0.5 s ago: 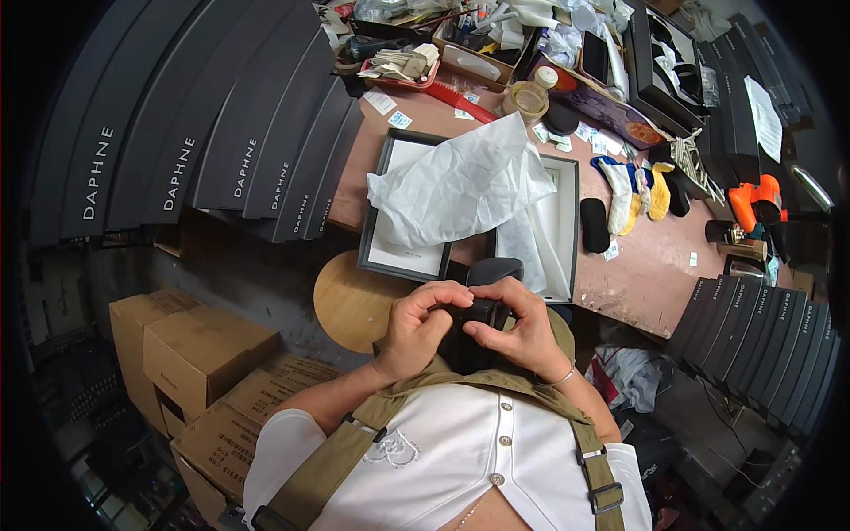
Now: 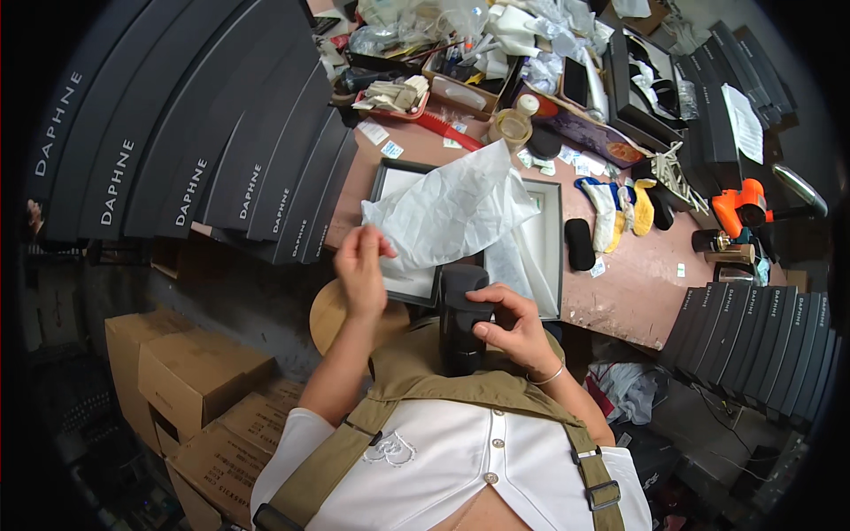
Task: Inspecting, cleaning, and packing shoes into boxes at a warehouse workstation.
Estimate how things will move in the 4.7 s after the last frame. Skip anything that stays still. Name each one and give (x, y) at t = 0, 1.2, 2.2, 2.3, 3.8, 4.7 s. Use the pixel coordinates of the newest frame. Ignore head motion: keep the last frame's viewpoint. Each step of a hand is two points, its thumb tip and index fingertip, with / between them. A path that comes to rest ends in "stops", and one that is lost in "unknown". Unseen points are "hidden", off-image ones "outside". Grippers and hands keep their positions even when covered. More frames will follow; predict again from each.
black leather heeled shoe: (464, 319) (419, 279) (438, 252) (438, 253) (542, 310) hidden
white shoe dust bag: (452, 210) (452, 210) (452, 210) (452, 210) (442, 142) (511, 255)
left hand: (372, 230)/(385, 245) (406, 235)/(379, 212) (394, 214)/(417, 210) (396, 215)/(418, 210) (455, 216)/(481, 198) (518, 350)/(558, 339)
right hand: (475, 329)/(471, 296) (480, 302)/(477, 259) (505, 284)/(489, 273) (506, 284)/(489, 273) (593, 353)/(550, 311) (497, 295)/(493, 272)

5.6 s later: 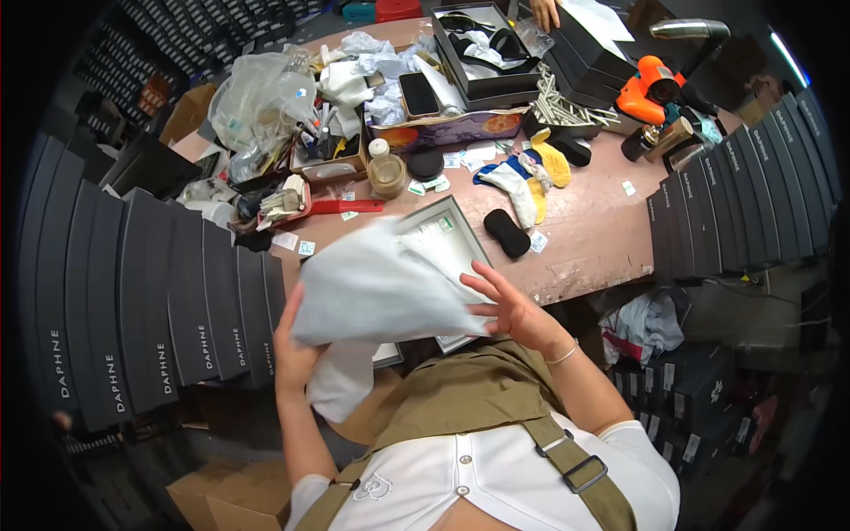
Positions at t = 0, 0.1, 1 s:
white shoe dust bag: (379, 295) (409, 276) hidden
dark grey DAPHNE shoebox lid: (379, 345) (379, 345) (448, 271)
left hand: (339, 329)/(302, 280) (374, 287)/(345, 241) (406, 333)/(404, 314)
right hand: (481, 328)/(460, 285) (474, 335)/(469, 266) (488, 270)/(488, 251)

